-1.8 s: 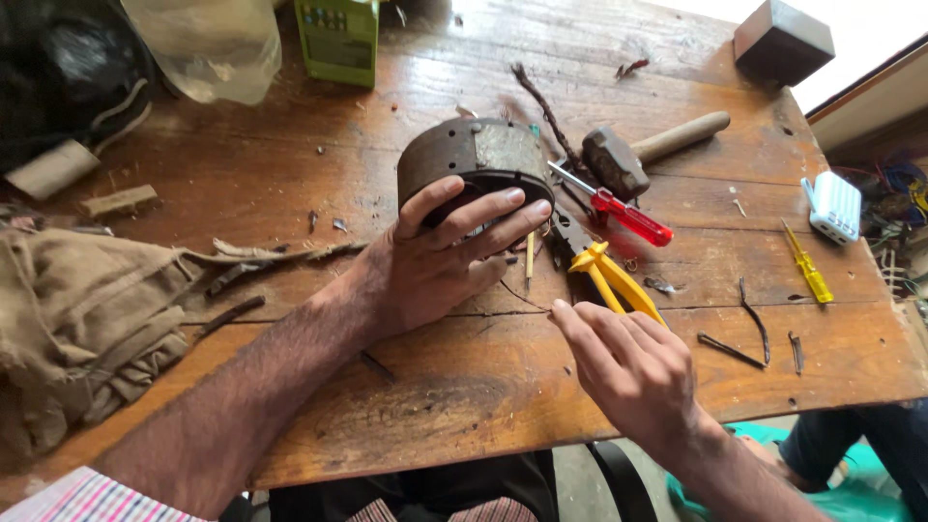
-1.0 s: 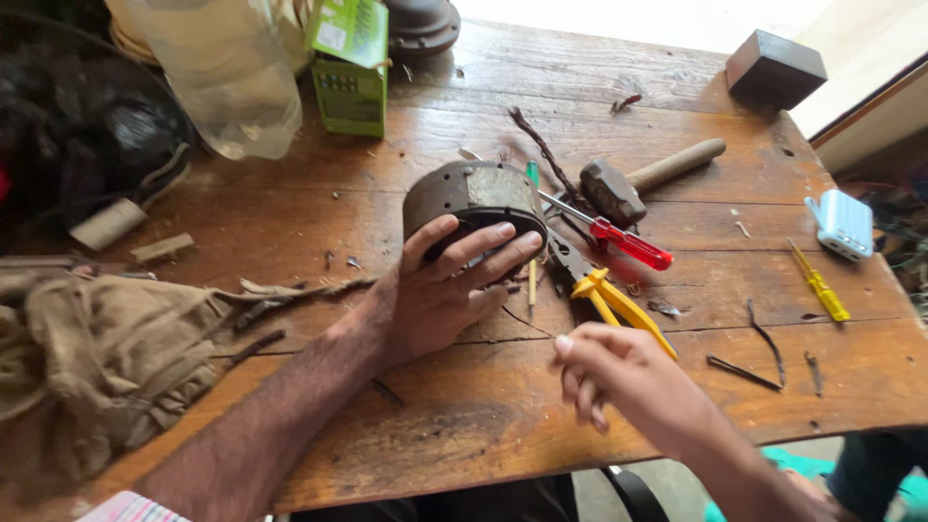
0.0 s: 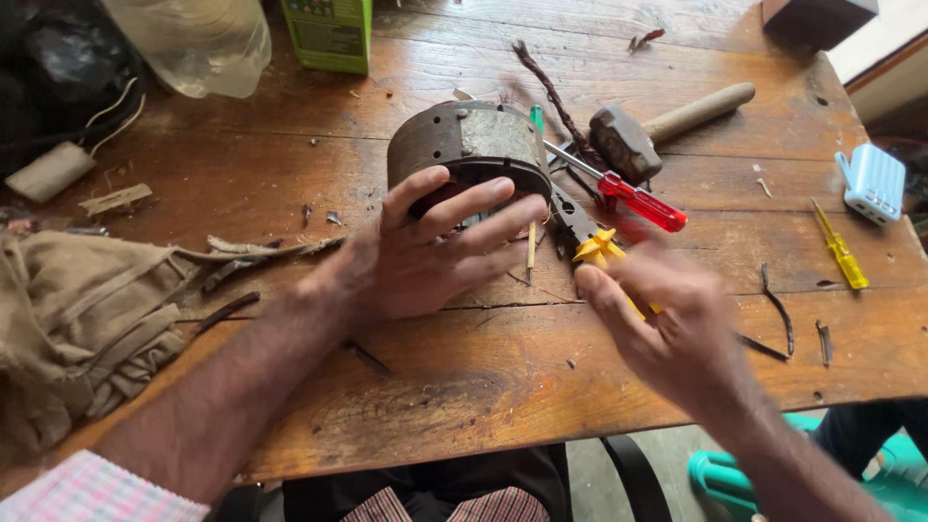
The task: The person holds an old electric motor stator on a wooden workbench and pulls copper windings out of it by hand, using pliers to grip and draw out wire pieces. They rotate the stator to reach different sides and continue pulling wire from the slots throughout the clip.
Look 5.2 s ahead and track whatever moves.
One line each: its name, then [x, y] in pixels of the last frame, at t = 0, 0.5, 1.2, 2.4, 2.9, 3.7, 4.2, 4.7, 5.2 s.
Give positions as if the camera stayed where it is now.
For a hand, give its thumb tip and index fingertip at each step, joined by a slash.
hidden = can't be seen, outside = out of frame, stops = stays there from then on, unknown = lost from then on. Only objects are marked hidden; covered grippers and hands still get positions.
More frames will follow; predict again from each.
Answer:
twisted copper wire strands: [545, 291] [514, 256] [474, 210] [468, 218] [465, 234] [508, 289] [507, 279] [511, 288] [507, 264]
left hand: [504, 271]/[518, 240] [453, 216]/[442, 160] [432, 192]/[417, 130] [451, 217]/[464, 129] [439, 220]/[459, 128] [435, 227]/[458, 132] [460, 260]/[501, 212] [487, 261]/[490, 241] [496, 258]/[510, 234]
right hand: [581, 274]/[580, 284] [450, 256]/[455, 234] [465, 225]/[466, 210] [460, 237]/[456, 229] [453, 255]/[477, 237] [475, 299]/[486, 275] [533, 330]/[534, 312] [526, 363]/[524, 329] [519, 292]/[500, 265]

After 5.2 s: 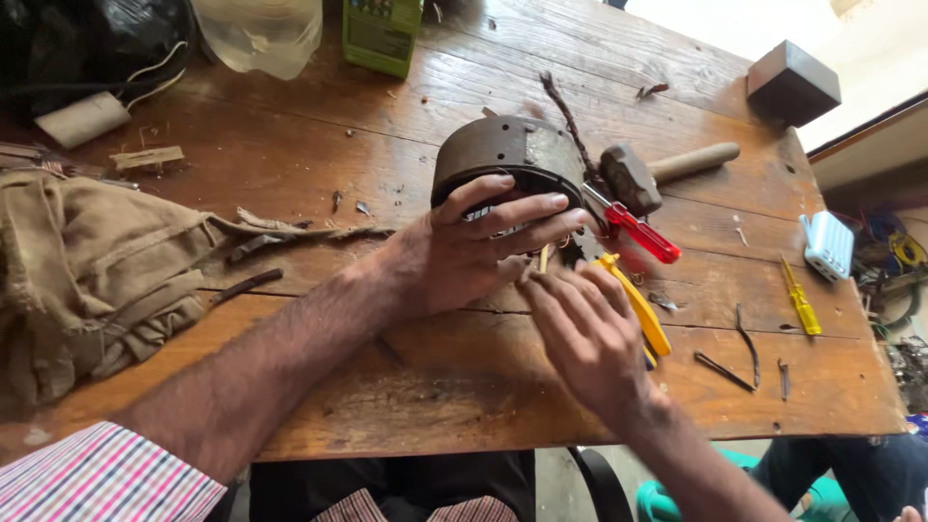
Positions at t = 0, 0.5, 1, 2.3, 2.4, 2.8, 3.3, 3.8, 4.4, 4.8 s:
twisted copper wire strands: [528, 276] [535, 296] [533, 282] [539, 281] [538, 283] [536, 287] [544, 286] [550, 295] [582, 310] [581, 314]
left hand: [521, 268]/[535, 248] [519, 263]/[550, 242] [519, 268]/[537, 246] [529, 269]/[546, 251] [529, 267]/[545, 251] [518, 270]/[529, 256] [526, 260]/[537, 252] [526, 256]/[529, 247] [515, 260]/[479, 239] [529, 251]/[496, 239]
right hand: [541, 302]/[530, 275] [534, 308]/[529, 282] [540, 278]/[527, 297] [574, 297]/[569, 275] [567, 299]/[563, 276] [549, 307]/[548, 293] [565, 304]/[565, 290] [585, 326]/[576, 315] [667, 334]/[659, 314] [698, 335]/[688, 319]

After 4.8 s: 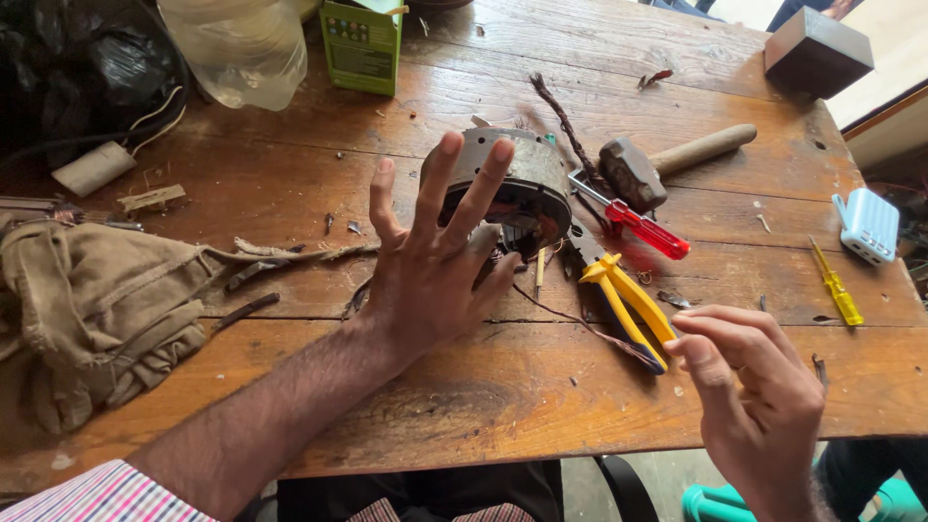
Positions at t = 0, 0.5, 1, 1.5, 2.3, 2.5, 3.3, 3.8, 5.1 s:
round metal motor stator: [496, 191] [496, 191] [494, 193] [491, 191] [491, 189] [496, 185] [490, 169] [488, 173] [489, 177]
twisted copper wire strands: [573, 320] [560, 321] [560, 327] [567, 330] [528, 293] [518, 279] [487, 235] [497, 244] [510, 277]
left hand: [513, 258]/[478, 249] [513, 258]/[481, 255] [514, 265]/[497, 228] [520, 280]/[499, 289] [469, 218]/[475, 162] [463, 205]/[482, 154] [459, 193]/[476, 146] [460, 196]/[475, 148] [483, 250]/[483, 228]
right hand: [696, 337]/[685, 321] [643, 345]/[640, 326] [632, 352]/[637, 329] [645, 348]/[651, 321] [562, 286]/[565, 261] [463, 263]/[471, 248] [474, 251]/[477, 228] [477, 255]/[483, 234] [513, 299]/[521, 290]

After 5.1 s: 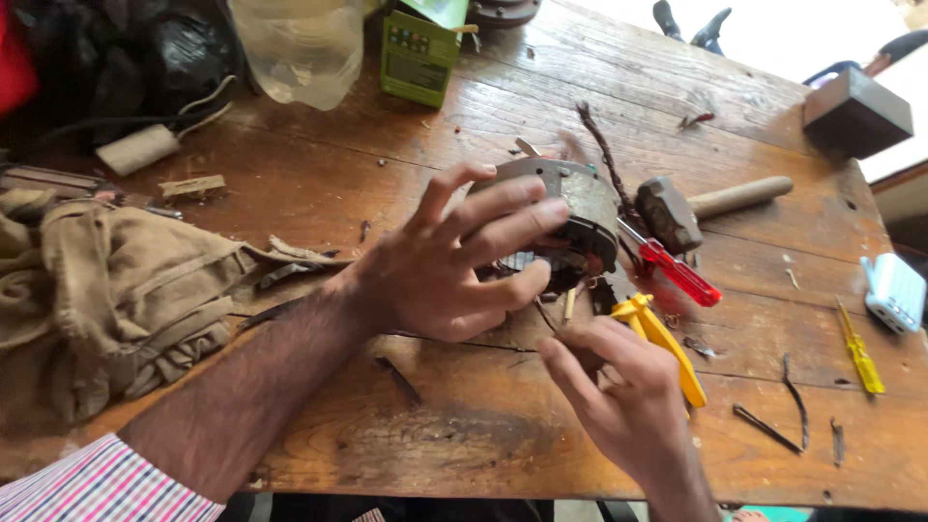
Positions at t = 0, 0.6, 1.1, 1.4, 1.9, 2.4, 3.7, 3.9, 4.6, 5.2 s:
twisted copper wire strands: [548, 318] [562, 347] [552, 330] [556, 334] [555, 337] [554, 335] [577, 349] [573, 346] [577, 348] [582, 357]
left hand: [527, 289]/[534, 269] [547, 308]/[555, 287] [548, 314]/[561, 300] [541, 320]/[554, 304] [547, 313]/[554, 302] [552, 312]/[560, 297] [542, 314]/[527, 310] stops
right hand: [549, 341]/[558, 332] [591, 386]/[587, 363] [554, 350]/[558, 321] [571, 369]/[569, 351] [569, 363]/[580, 342] [568, 364]/[578, 331] [598, 372]/[597, 378] [604, 383]/[609, 378] [618, 396]/[621, 378] [621, 418]/[627, 387]

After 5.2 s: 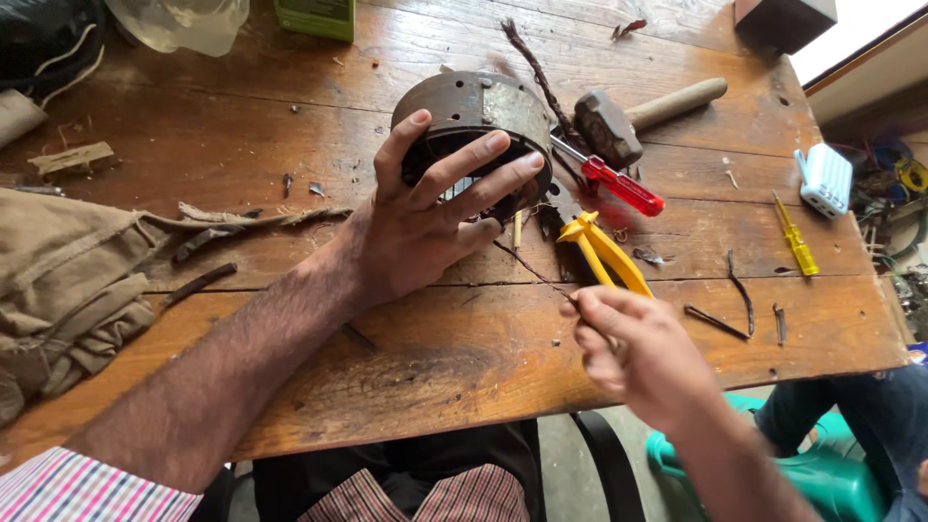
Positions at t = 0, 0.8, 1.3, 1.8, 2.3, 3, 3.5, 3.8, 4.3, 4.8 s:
round metal motor stator: [473, 141] [474, 142] [476, 142] [480, 141] [476, 121] [476, 133] stops
twisted copper wire strands: [532, 270] [547, 271] [535, 277] [445, 200] [448, 190] [503, 251] [506, 251] [510, 256] [534, 264] [531, 264]
left hand: [487, 234]/[474, 233] [484, 235]/[479, 234] [481, 232]/[468, 228] [410, 176]/[429, 134] [411, 167]/[430, 120] [458, 219]/[459, 212] [476, 223]/[472, 222] [485, 215]/[485, 208] [501, 216]/[493, 213] [491, 219]/[501, 205]
right hand: [574, 320]/[578, 291] [618, 302]/[607, 280] [602, 290]/[595, 289] [453, 238]/[461, 210] [462, 209]/[468, 200] [536, 263]/[531, 241] [541, 272]/[541, 260] [541, 277]/[545, 264] [583, 264]/[588, 262] [520, 270]/[520, 249]

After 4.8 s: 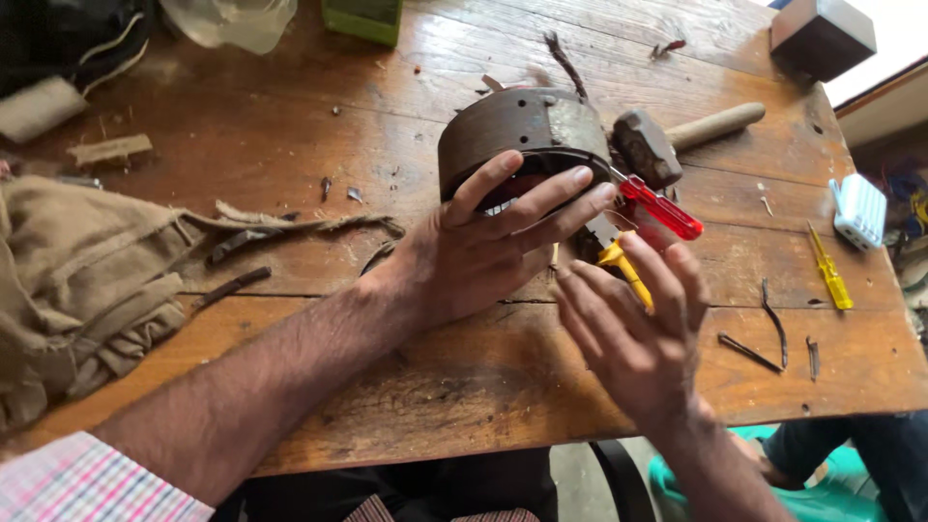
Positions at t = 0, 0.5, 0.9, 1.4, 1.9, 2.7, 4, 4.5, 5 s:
round metal motor stator: [523, 157] [524, 155] [525, 159] [523, 159] [524, 160] [527, 160] [530, 159] [542, 166] [544, 169]
twisted copper wire strands: [576, 289] [571, 288] [560, 267] [556, 271] [562, 278] [581, 286] [589, 293] [552, 263] [519, 237]
left hand: [537, 240]/[548, 225] [544, 241]/[563, 216] [538, 247]/[557, 226] [536, 247]/[552, 227] [536, 244]/[539, 239] [546, 240]/[541, 234] [532, 237]/[529, 240] [450, 162]/[457, 142] [454, 169]/[464, 150]
right hand: [565, 295]/[569, 274] [570, 286]/[566, 288] [576, 269]/[579, 274] [568, 284]/[576, 266] [575, 307]/[588, 279] [606, 287]/[590, 295] [633, 302]/[637, 282] [492, 232]/[512, 206] [505, 241]/[508, 219]

